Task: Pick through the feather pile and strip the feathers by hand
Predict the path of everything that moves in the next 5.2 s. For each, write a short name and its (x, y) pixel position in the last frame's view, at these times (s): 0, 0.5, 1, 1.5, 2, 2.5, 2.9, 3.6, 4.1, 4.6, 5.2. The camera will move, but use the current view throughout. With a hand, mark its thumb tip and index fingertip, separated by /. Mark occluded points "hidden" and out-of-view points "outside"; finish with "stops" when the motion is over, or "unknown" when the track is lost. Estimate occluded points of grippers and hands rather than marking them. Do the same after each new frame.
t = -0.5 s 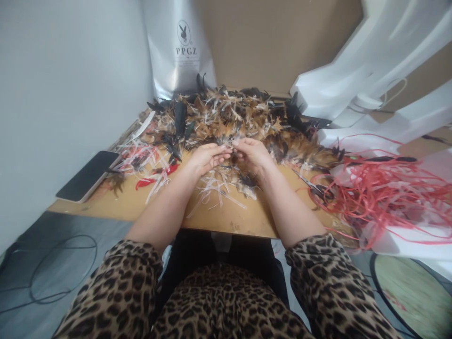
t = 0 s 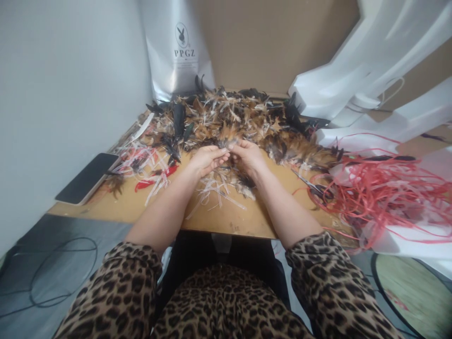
bunch of brown feathers: (227, 137) (228, 136) (211, 129) (215, 132) (223, 134) (227, 133) (225, 135) (219, 132) (221, 134) (221, 135) (226, 137)
left hand: (227, 151)/(226, 152) (230, 153)/(226, 156) (216, 139)/(214, 143) (218, 143)/(216, 145) (222, 147)/(223, 148) (226, 149)/(228, 149) (225, 148)/(223, 150) (222, 144)/(219, 147) (223, 146)/(220, 148) (222, 147)/(220, 148) (227, 151)/(222, 153)
right hand: (227, 145)/(232, 148) (227, 145)/(232, 150) (228, 155)/(225, 154) (233, 145)/(229, 145) (241, 142)/(238, 138) (230, 142)/(232, 144) (229, 142)/(233, 145) (233, 151)/(235, 154) (236, 146)/(236, 149) (238, 147)/(234, 146) (233, 150)/(229, 150)

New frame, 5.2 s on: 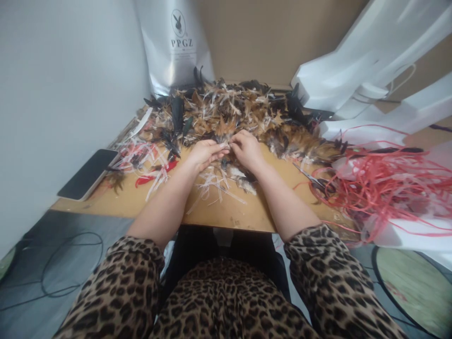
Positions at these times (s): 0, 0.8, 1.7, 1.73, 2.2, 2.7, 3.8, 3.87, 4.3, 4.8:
bunch of brown feathers: (225, 131) (216, 127) (228, 131) (228, 131) (214, 123) (221, 129) stops
left hand: (226, 146)/(221, 147) (220, 138)/(218, 138) (229, 145)/(223, 147) (228, 145)/(222, 147) (218, 136)/(215, 139) (224, 140)/(222, 143) (225, 140)/(221, 145) (224, 140)/(221, 145) (225, 144)/(225, 144) (225, 142)/(225, 143)
right hand: (233, 144)/(229, 144) (225, 141)/(226, 139) (234, 149)/(230, 150) (234, 148)/(231, 149) (225, 140)/(227, 138) (228, 137)/(232, 141) (235, 153)/(231, 153) (234, 152)/(231, 152) (239, 131)/(242, 133) (231, 134)/(231, 134)

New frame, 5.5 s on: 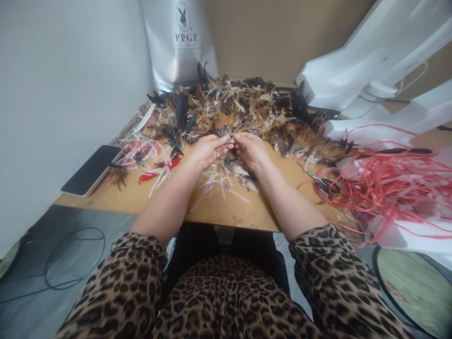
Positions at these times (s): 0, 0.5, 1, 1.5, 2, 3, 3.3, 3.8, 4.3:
right hand: (234, 134)/(237, 137) (232, 136)/(235, 137) (232, 135)/(235, 139) (233, 136)/(234, 139) (249, 154)/(248, 152) (236, 133)/(240, 140) (234, 134)/(242, 141) (246, 141)/(247, 144) (239, 145)/(238, 146)

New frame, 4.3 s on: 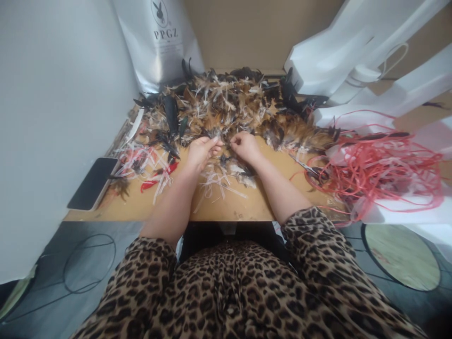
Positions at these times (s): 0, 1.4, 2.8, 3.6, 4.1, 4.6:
bunch of brown feathers: (214, 126) (229, 136) (225, 132) (226, 127) (226, 128) (212, 124)
left hand: (219, 137)/(217, 143) (229, 150)/(227, 154) (227, 144)/(225, 148) (226, 143)/(226, 146) (228, 144)/(228, 148) (217, 134)/(215, 141)
right hand: (233, 144)/(232, 145) (236, 147)/(236, 147) (231, 140)/(233, 140) (226, 139)/(233, 142) (226, 139)/(232, 143) (233, 148)/(233, 148)

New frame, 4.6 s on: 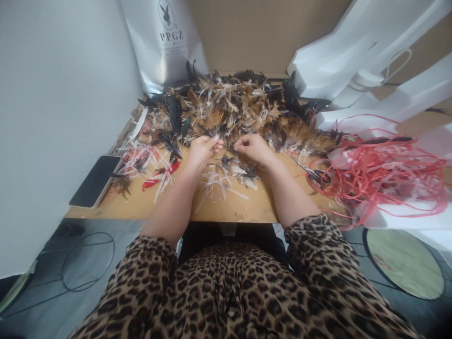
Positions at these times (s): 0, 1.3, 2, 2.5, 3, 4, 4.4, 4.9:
bunch of brown feathers: (215, 124) (215, 127) (215, 127) (217, 132) (213, 128) (210, 123) (218, 125) (223, 129)
left hand: (220, 135)/(218, 142) (220, 138)/(217, 141) (219, 138)/(216, 142) (221, 143)/(221, 142) (218, 140)/(219, 140) (218, 135)/(216, 138) (224, 139)/(224, 142) (226, 142)/(224, 146)
right hand: (236, 149)/(235, 149) (233, 149)/(229, 150) (237, 143)/(235, 145) (241, 133)/(240, 136) (243, 130)/(242, 133) (243, 125)/(243, 130) (229, 135)/(235, 143) (230, 135)/(236, 143)

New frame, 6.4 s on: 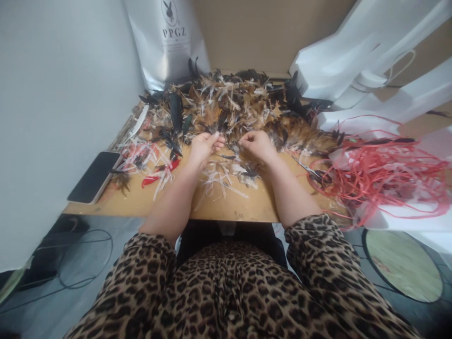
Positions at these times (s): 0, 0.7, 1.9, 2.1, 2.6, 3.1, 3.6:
bunch of brown feathers: (214, 120) (216, 121) (218, 124) (218, 124) (226, 129) (216, 124) (218, 123)
left hand: (221, 131)/(220, 138) (222, 133)/(221, 138) (224, 135)/(223, 139) (224, 135)/(225, 140) (226, 142)/(227, 143) (221, 136)/(216, 141) (223, 135)/(218, 142)
right hand: (240, 141)/(241, 144) (242, 135)/(243, 137) (245, 127)/(251, 132) (244, 127)/(249, 132) (239, 130)/(245, 134) (247, 127)/(252, 130) (240, 134)/(240, 131)

